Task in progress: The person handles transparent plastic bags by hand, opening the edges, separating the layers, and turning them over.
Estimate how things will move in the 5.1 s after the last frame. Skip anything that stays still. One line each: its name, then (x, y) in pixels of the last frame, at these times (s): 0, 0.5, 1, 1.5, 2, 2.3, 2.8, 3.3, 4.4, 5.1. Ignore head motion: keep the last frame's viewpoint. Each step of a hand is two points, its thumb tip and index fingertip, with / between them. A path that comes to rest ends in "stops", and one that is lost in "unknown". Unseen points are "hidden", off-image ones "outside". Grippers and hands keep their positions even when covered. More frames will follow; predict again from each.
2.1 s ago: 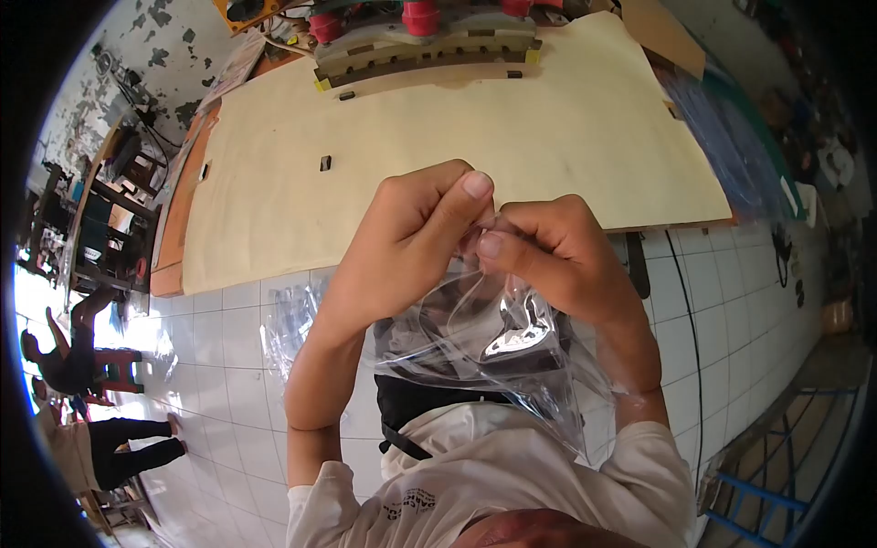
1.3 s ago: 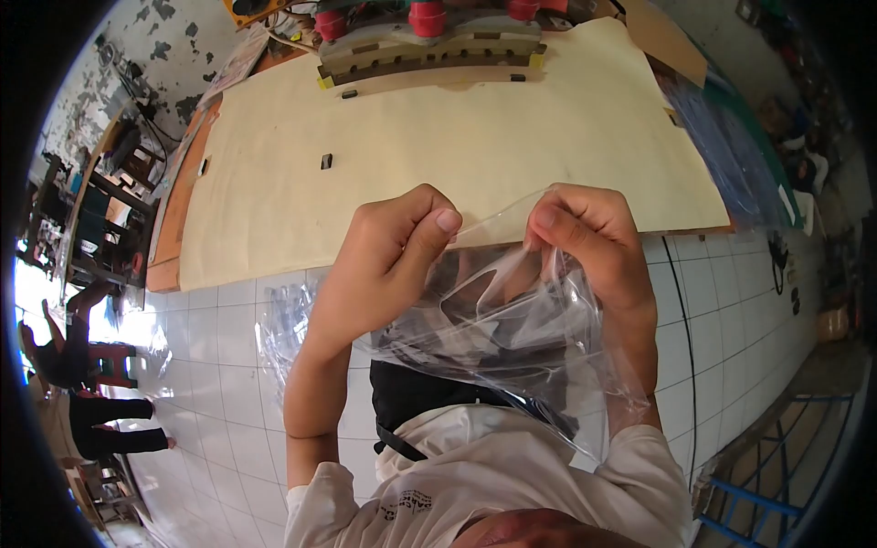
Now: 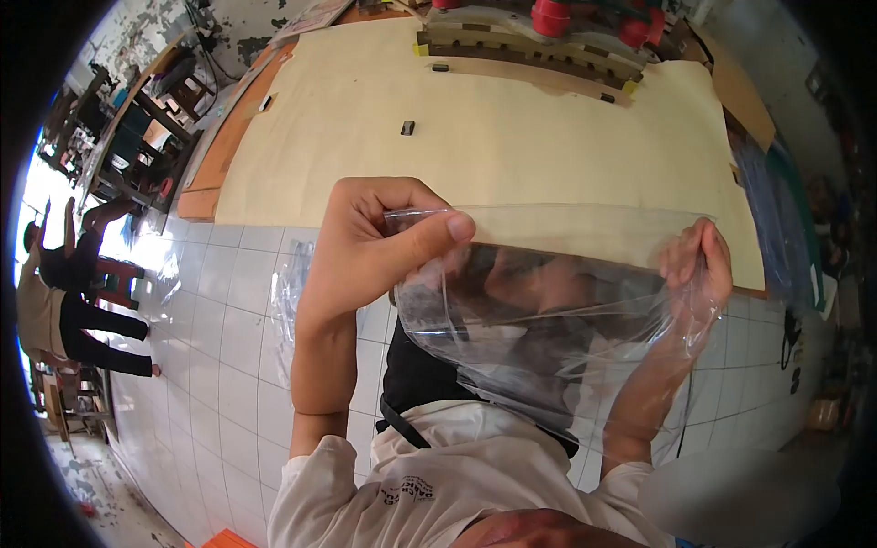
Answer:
transparent plastic bag: (555, 308) (549, 255) (493, 317) (493, 322) (468, 283) (471, 275) (471, 237) (479, 320) (480, 291) (485, 316)
left hand: (463, 222)/(450, 236) (456, 227)/(466, 204) (469, 268)/(466, 255) (449, 278)/(455, 255) (439, 263)/(345, 200) (397, 258)/(382, 250) (430, 279)/(425, 278) (373, 289)/(341, 255) (363, 218)/(369, 235) (360, 232)/(359, 242)
right hand: (718, 220)/(696, 244) (729, 245)/(710, 249) (695, 263)/(680, 171) (680, 269)/(511, 230) (631, 251)/(634, 229) (658, 253)/(658, 241) (593, 325)/(636, 200) (656, 187)/(628, 196) (643, 186)/(621, 196) (713, 218)/(679, 223)

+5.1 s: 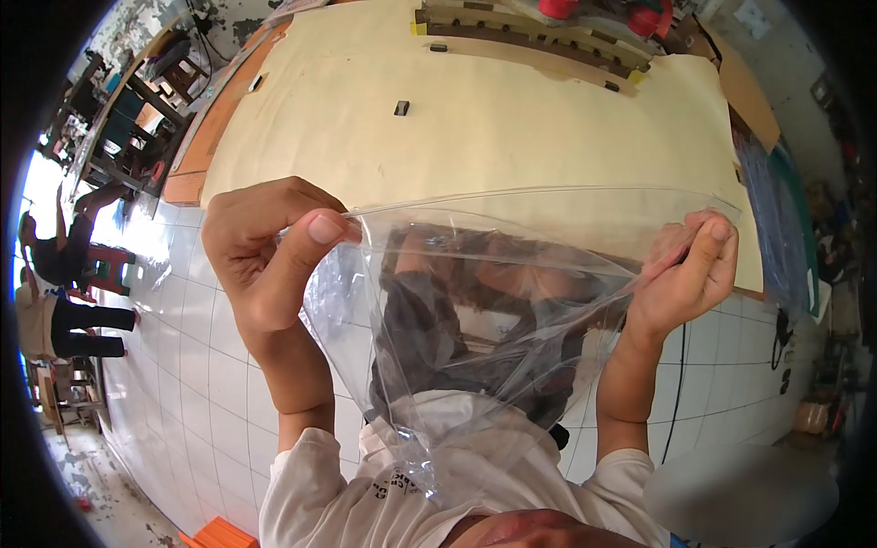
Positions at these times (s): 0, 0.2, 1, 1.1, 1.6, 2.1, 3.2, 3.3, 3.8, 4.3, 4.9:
transparent plastic bag: (480, 315) (480, 318) (500, 302) (500, 303) (498, 286) (520, 300) (515, 284) (515, 284) (513, 287) (517, 290) (523, 293)
left hand: (341, 220)/(342, 231) (333, 224)/(336, 235) (326, 207)/(335, 220) (326, 207)/(333, 220) (344, 214)/(354, 181) (395, 198)/(397, 199) (440, 190)/(444, 159) (435, 187)/(443, 163) (432, 192)/(434, 173) (435, 184)/(432, 185) (439, 187)/(440, 186)
right hand: (725, 219)/(688, 221) (725, 226)/(688, 224) (675, 213)/(644, 220) (669, 205)/(641, 215) (686, 193)/(661, 199) (705, 187)/(681, 192) (697, 182)/(678, 183) stops

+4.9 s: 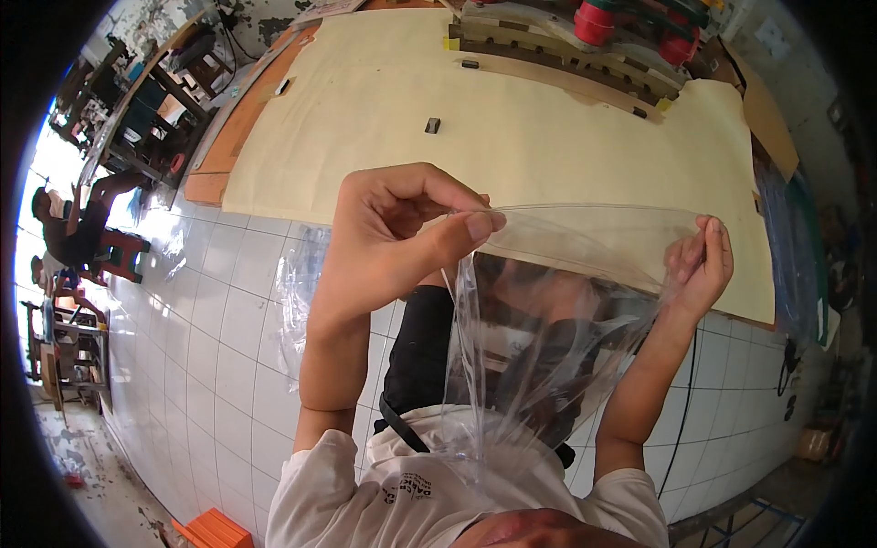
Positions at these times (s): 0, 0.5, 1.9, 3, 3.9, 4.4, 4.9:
transparent plastic bag: (548, 325) (548, 329) (549, 333) (529, 412) (610, 351) (551, 328) (554, 327)
left hand: (478, 223)/(478, 220) (460, 227)/(485, 219) (462, 239)/(481, 217) (471, 266)/(491, 261) (473, 322)/(467, 247) (378, 185)/(403, 208) (409, 167)/(425, 183)
right hand: (720, 219)/(702, 218) (721, 219)/(704, 218) (726, 227)/(709, 223) (594, 348)/(597, 331) (743, 287)/(746, 285) (715, 275)/(703, 243) (720, 239)/(699, 245)

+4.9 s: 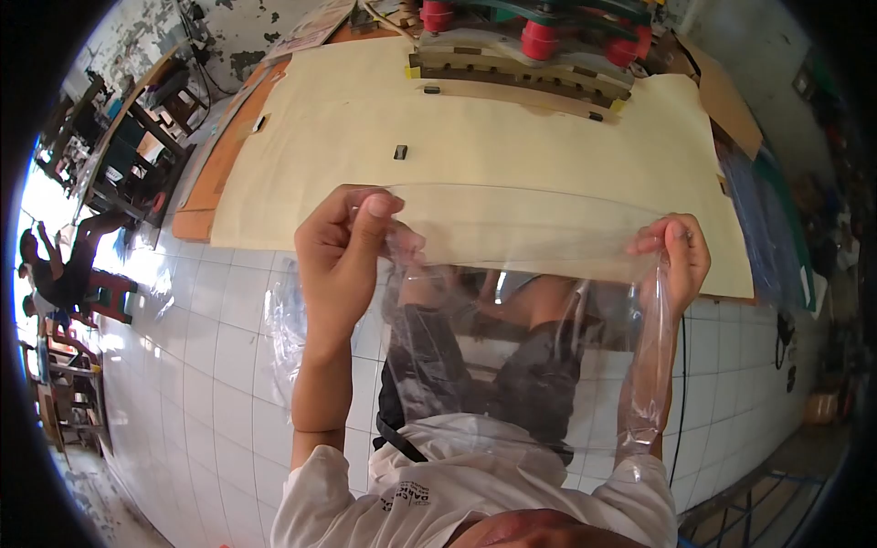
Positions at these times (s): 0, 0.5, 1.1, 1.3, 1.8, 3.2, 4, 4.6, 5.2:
transparent plastic bag: (521, 322) (533, 318) (537, 322) (539, 322) (536, 324) (527, 325) stops
left hand: (378, 193)/(394, 206) (421, 208)/(440, 235) (432, 201)/(433, 216) (431, 196)/(425, 224) (419, 197)/(411, 236) (407, 229)/(405, 199) (389, 219)/(409, 211) (385, 216)/(398, 191) (388, 217)/(393, 203)

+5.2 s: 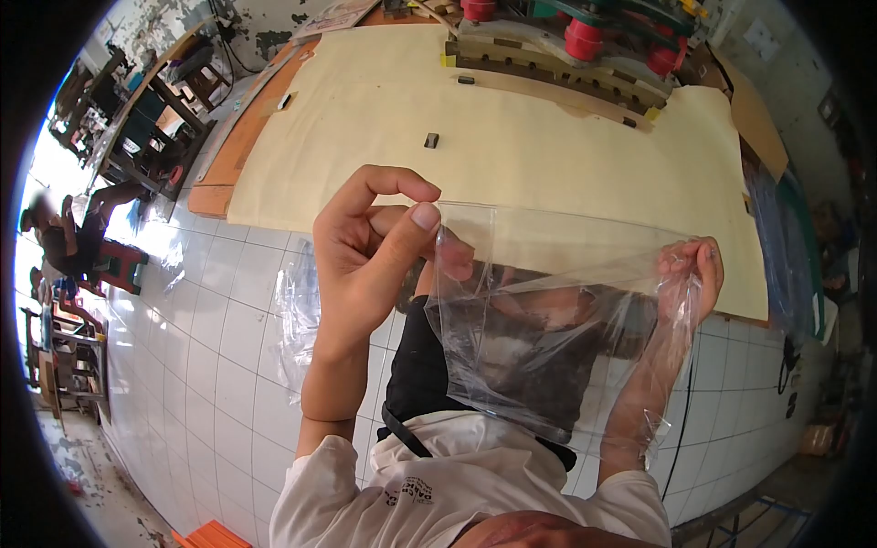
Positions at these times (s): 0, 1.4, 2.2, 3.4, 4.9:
transparent plastic bag: (555, 329) (562, 317) (560, 321) (568, 322) (578, 319)
left hand: (425, 208)/(431, 193) (454, 195)/(456, 157) (457, 197)/(453, 153) (495, 201)/(482, 213) (499, 168)/(487, 190)

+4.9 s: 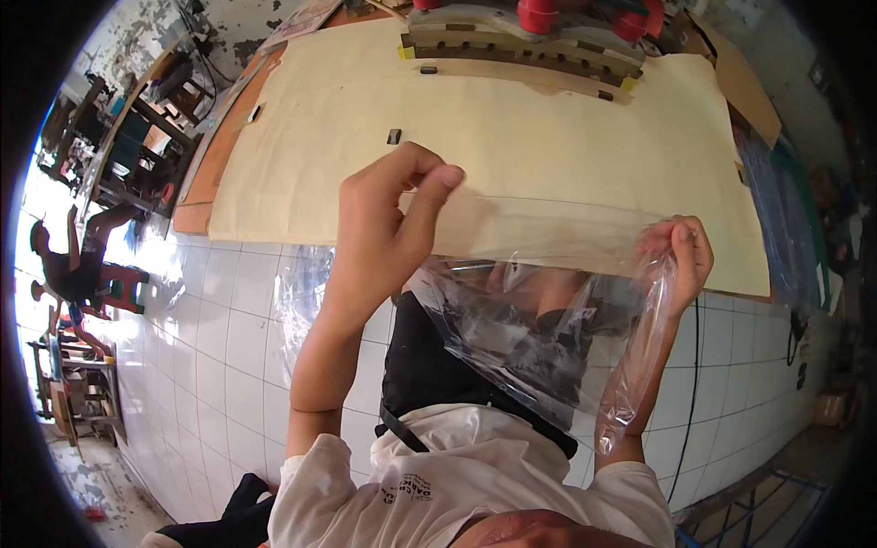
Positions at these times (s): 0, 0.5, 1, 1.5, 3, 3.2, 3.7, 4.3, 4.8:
transparent plastic bag: (548, 312) (538, 292) (538, 285) (540, 277) (543, 316) (540, 315) (531, 304) (513, 297) (499, 281)
left hand: (441, 160)/(435, 185) (414, 216)/(395, 168) (414, 211)/(397, 170) (414, 216)/(392, 169) (359, 182)/(366, 208) (354, 183)/(363, 207) (370, 190)/(374, 210) (376, 199)/(385, 217) (323, 246)/(373, 230)
right hand: (680, 224)/(661, 231) (684, 210)/(664, 221) (675, 205)/(658, 218) (678, 208)/(658, 219) (697, 241)/(673, 250) (695, 238)/(671, 250) (687, 214)/(667, 239) (663, 183)/(655, 213) (690, 191)/(672, 212)

